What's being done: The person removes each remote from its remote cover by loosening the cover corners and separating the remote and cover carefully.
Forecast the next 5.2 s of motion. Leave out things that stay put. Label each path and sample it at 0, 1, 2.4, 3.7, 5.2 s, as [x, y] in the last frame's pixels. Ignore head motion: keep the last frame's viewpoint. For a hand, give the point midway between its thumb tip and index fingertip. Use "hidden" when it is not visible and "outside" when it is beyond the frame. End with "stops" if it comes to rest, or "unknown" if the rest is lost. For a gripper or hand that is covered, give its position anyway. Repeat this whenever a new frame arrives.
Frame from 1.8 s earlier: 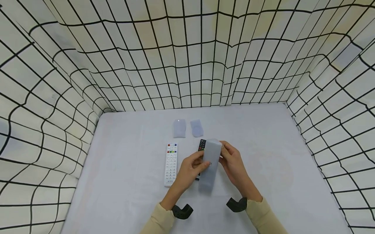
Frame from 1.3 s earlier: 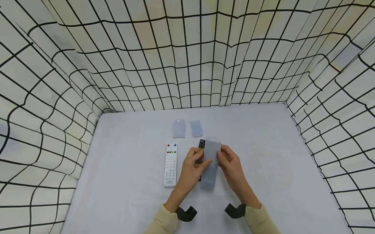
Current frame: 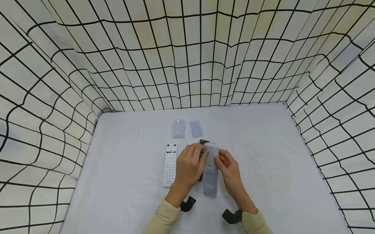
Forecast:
light grey remote control: [210, 168] [210, 169] [210, 168] [220, 153] [222, 157]
translucent remote cover: [210, 186] [208, 187] [210, 185] [218, 163] [219, 165]
left hand: [199, 149] [195, 147] [194, 150] [207, 144] [207, 151]
right hand: [207, 153] [206, 154] [207, 155] [219, 148] [219, 154]

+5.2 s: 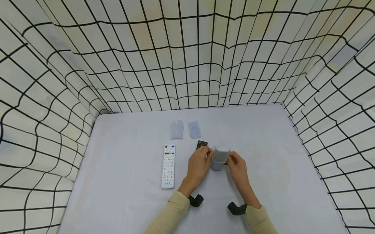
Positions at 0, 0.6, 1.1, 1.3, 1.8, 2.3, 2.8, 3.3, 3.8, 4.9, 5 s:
light grey remote control: [220, 158] [220, 159] [219, 159] [219, 159] [219, 160] [219, 159] [219, 159] [220, 156] [222, 156] [233, 148] [234, 148]
left hand: [205, 152] [204, 156] [204, 157] stops
right hand: [218, 155] [217, 160] [216, 162] [217, 163] [216, 164] [216, 163] [216, 160] [212, 158] [213, 156] [226, 147] [226, 146]

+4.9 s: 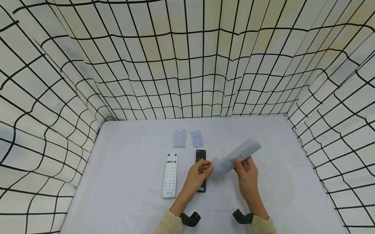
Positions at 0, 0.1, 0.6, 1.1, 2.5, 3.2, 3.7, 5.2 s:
left hand: [204, 165] [204, 166] [205, 170] [204, 168] [205, 169] [207, 173] [206, 174] [206, 177]
right hand: [229, 155] [229, 155] [230, 151] [229, 148] [232, 147] [230, 149] [231, 148] [234, 144]

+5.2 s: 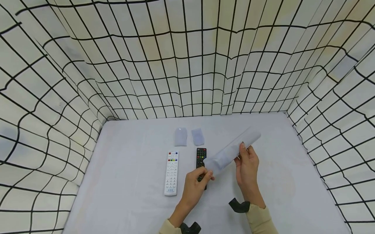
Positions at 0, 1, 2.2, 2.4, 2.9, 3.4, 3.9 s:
light grey remote control: [236, 150] [227, 152] [218, 173] [218, 172] [215, 176] stops
translucent remote cover: [215, 164] [200, 154] [211, 143] [214, 142] [213, 147] [211, 146] [209, 144]
left hand: [206, 175] [186, 156] [197, 135] [199, 137] [201, 137] [201, 135] [200, 133]
right hand: [234, 141] [236, 146] [212, 173] [213, 172] [210, 176] stops

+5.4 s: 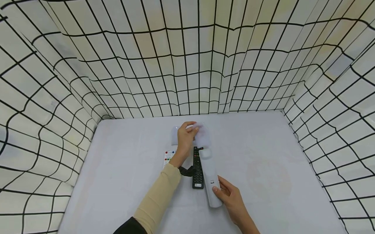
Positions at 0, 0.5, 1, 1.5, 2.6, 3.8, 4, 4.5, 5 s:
light grey remote control: [210, 177] [213, 177] [221, 180] [230, 182] [233, 177] [229, 167] [227, 167] [225, 168] [227, 172]
translucent remote cover: [202, 136] [206, 133] [216, 131] stops
left hand: [191, 126] [197, 122] [206, 121] [209, 123] [205, 125] [218, 157] [218, 158] [215, 160] [214, 166]
right hand: [206, 180] [209, 181] [217, 184] [225, 185] [228, 180] [222, 171] [220, 170] [218, 172] [223, 173]

